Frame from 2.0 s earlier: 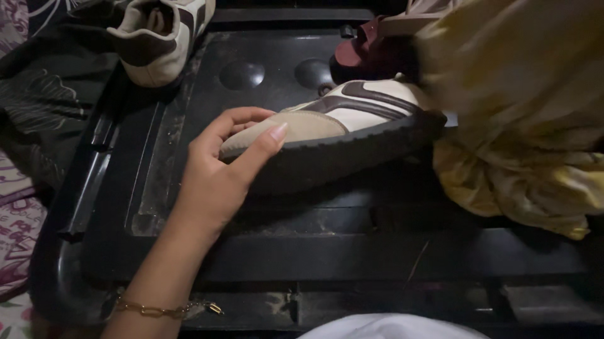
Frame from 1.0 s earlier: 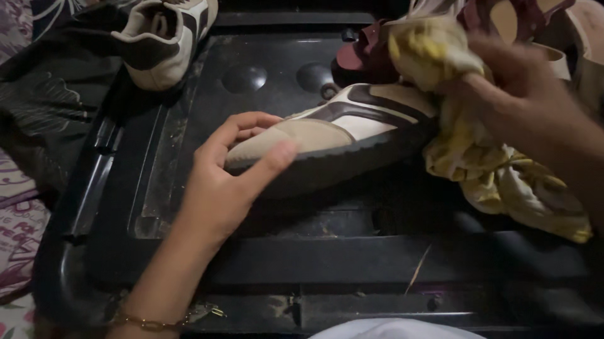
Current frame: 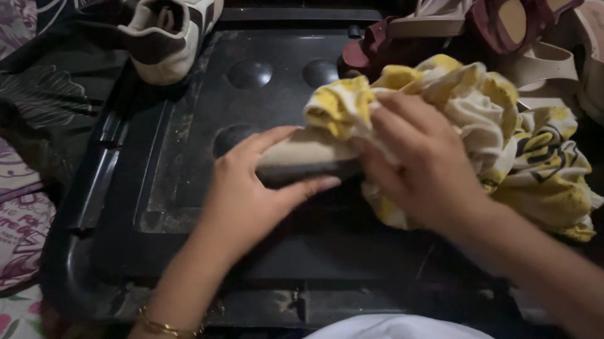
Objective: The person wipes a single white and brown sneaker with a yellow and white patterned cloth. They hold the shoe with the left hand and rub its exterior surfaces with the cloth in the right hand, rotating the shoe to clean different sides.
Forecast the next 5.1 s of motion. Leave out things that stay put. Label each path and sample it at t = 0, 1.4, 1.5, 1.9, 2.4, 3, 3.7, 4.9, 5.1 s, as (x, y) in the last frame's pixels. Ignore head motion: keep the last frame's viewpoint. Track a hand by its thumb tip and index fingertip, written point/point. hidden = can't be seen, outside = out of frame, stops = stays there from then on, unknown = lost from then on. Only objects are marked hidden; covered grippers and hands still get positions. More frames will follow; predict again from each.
white and brown sneaker: (330, 155) (348, 124) (348, 120) (313, 127) (362, 94) (320, 129) (367, 99) (335, 136) (327, 148)
yellow and white patterned cloth: (477, 132) (475, 151) (472, 148) (416, 160) (428, 154) (401, 164) (445, 159) (453, 127) (450, 127)
left hand: (331, 185)/(301, 137) (309, 138)/(297, 162) (315, 151)/(292, 158) (336, 170)/(275, 92) (317, 184)/(286, 133) (331, 199)/(277, 119) (327, 200)/(279, 132) (351, 178)/(298, 111) (349, 180)/(301, 116)
right hand: (362, 145)/(366, 125) (443, 77)/(443, 84) (456, 66)/(449, 67) (349, 43)/(364, 28) (308, 196)/(289, 155) (362, 106)/(346, 70) (349, 183)/(330, 138) (333, 65)/(344, 70) (332, 88)/(342, 87)

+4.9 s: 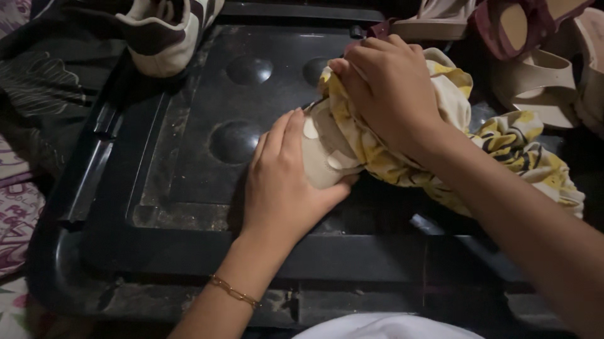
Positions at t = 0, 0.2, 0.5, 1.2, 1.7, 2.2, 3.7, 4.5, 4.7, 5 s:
white and brown sneaker: (335, 137) (326, 149) (361, 99) (322, 132) (325, 132) (322, 129) (308, 134) (304, 135) (305, 133) (301, 136)
yellow and white patterned cloth: (453, 132) (450, 132) (461, 147) (479, 128) (495, 137) (464, 135) (514, 156) (490, 152) stops
left hand: (349, 180)/(298, 110) (347, 182)/(301, 116) (345, 186)/(299, 113) (320, 192)/(275, 103) (359, 166)/(310, 95) (356, 163)/(307, 92) (310, 114)/(266, 92) (307, 101)/(273, 91) (271, 59)/(262, 77) (214, 112)/(227, 120)
right hand: (335, 65)/(346, 70) (334, 88)/(343, 88) (341, 144)/(354, 122) (462, 38)/(465, 5) (395, 74)/(390, 61) (475, 53)/(456, 59) (428, 145)/(429, 130) (368, 113)/(364, 83) (390, 111)/(384, 91) (405, 109)/(403, 95)

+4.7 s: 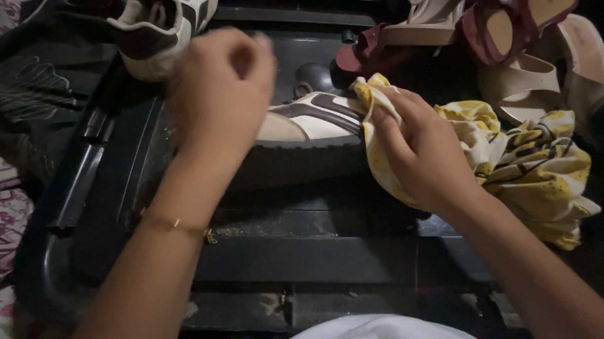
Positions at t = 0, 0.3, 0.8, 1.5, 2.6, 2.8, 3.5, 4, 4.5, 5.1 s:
white and brown sneaker: (300, 137) (296, 140) (314, 135) (344, 125) (351, 124) (347, 131) (355, 122) (350, 129) (357, 120) (331, 134)
yellow and white patterned cloth: (481, 155) (481, 154) (432, 134) (459, 153) (470, 154) (453, 134) (452, 149) (439, 142) (450, 155) (452, 135)
left hand: (265, 64)/(257, 82) (210, 117)/(222, 125) (269, 114)/(268, 112) (310, 129)/(280, 83) (300, 188)/(290, 142) (297, 134)/(289, 129) (312, 131)/(310, 89) (322, 142)/(274, 73) (324, 146)/(258, 121) (313, 122)/(264, 78)
right hand: (383, 116)/(377, 95) (398, 113)/(396, 99) (317, 135)/(309, 125) (451, 113)/(455, 80) (467, 116)/(463, 75) (415, 130)/(401, 83) (448, 101)/(436, 64) (421, 121)/(390, 86) (463, 104)/(450, 75) (387, 148)/(362, 101)

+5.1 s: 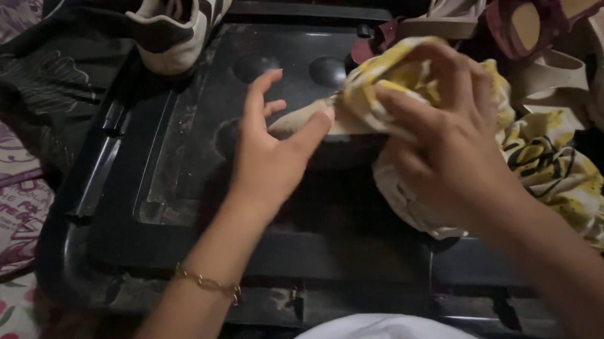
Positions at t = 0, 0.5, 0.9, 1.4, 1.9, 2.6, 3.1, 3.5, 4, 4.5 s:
white and brown sneaker: (344, 130) (379, 114) (352, 139) (382, 112) (353, 122) (376, 113) (327, 125) (345, 133) (362, 112) (335, 126)
yellow and white patterned cloth: (472, 132) (484, 153) (484, 138) (487, 159) (479, 138) (470, 159) (483, 144) (494, 146) (472, 156) (477, 124)
left hand: (326, 117)/(277, 72) (312, 110)/(307, 87) (348, 134)/(335, 91) (339, 134)/(333, 91) (345, 131)/(331, 90) (346, 127)/(329, 94) (351, 131)/(322, 99) (362, 148)/(330, 107) (348, 113)/(322, 89) (354, 140)/(328, 103)
right hand: (402, 145)/(377, 96) (502, 105)/(494, 82) (389, 147)/(367, 112) (504, 115)/(503, 87) (375, 116)/(364, 84) (471, 104)/(478, 82) (333, 86)/(325, 69) (378, 123)/(381, 98) (451, 107)/(458, 88) (329, 82)/(338, 73)

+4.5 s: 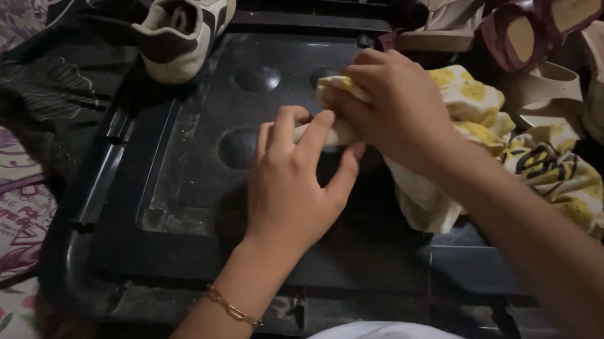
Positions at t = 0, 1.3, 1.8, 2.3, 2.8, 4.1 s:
white and brown sneaker: (338, 137) (373, 125) (358, 129) (379, 124) (321, 144) (373, 138)
yellow and white patterned cloth: (477, 137) (472, 140) (491, 140) (480, 156) (475, 141) (471, 144)
left hand: (356, 150)/(331, 114) (363, 149)/(335, 112) (360, 145)/(308, 104) (363, 141)/(322, 115) (354, 151)/(324, 122) (374, 168)/(335, 127)
right hand: (332, 94)/(340, 85) (467, 61)/(470, 51) (373, 109)/(376, 87) (496, 89)/(502, 83) (340, 111)/(355, 98) (429, 77)/(434, 35)

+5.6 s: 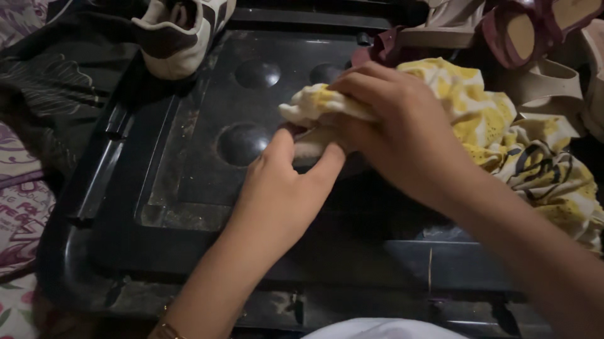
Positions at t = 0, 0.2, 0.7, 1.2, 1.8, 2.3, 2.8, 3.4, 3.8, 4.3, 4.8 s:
white and brown sneaker: (321, 146) (361, 139) (382, 122) (361, 129) (358, 143) (363, 129) (343, 143) (371, 121) (337, 145) (338, 132) (339, 131)
yellow and white patterned cloth: (477, 132) (490, 137) (495, 155) (478, 126) (493, 142) (457, 139) (478, 145) (483, 161) (471, 129) (486, 148) (457, 136)
left hand: (338, 150)/(308, 146) (343, 149)/(309, 164) (346, 154)/(314, 152) (285, 185)/(290, 93) (307, 190)/(297, 128) (328, 133)/(303, 103) (325, 127)/(312, 104) (309, 116)/(306, 99) (285, 103)/(281, 109) (297, 112)/(293, 117) (295, 109)/(288, 121)
right hand: (332, 124)/(334, 90) (382, 103)/(386, 75) (497, 73)/(504, 62) (373, 51)/(372, 10) (405, 100)/(389, 83) (440, 42)/(420, 26) (365, 119)/(343, 81) (459, 87)/(457, 64) (355, 64)/(343, 52) (405, 101)/(406, 83) (439, 43)/(430, 31)

